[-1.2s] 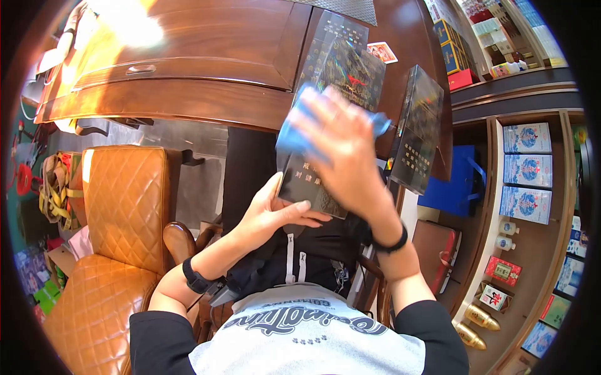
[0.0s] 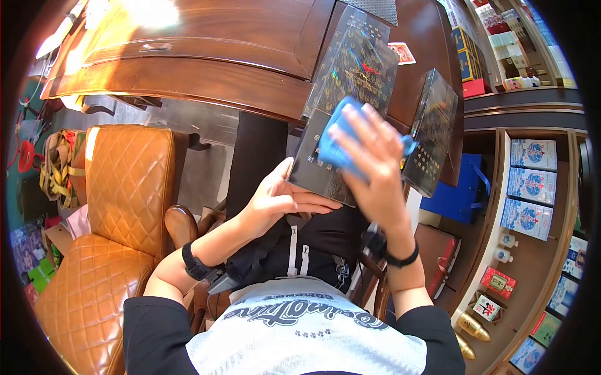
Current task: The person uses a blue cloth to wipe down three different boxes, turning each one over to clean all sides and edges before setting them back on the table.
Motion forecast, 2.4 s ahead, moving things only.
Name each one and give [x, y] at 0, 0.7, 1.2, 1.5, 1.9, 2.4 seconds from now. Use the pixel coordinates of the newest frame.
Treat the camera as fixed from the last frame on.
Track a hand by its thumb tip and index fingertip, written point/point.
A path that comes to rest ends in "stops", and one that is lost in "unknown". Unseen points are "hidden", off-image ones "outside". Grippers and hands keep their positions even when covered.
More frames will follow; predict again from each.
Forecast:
blue cloth: [347, 139] [342, 139] [371, 78] [327, 123] [346, 113] [352, 88]
long black box with gold lettering: [345, 117] [334, 107] [364, 153] [353, 136] stops
left hand: [302, 201]/[318, 162] [310, 181]/[310, 159] [324, 223]/[327, 197] [315, 212]/[319, 187] [312, 210]/[315, 185] [309, 207]/[314, 183]
right hand: [342, 165]/[332, 134] [339, 169]/[328, 137] [352, 100]/[355, 72] [314, 160]/[307, 123] [331, 136]/[331, 97] [335, 109]/[337, 76]

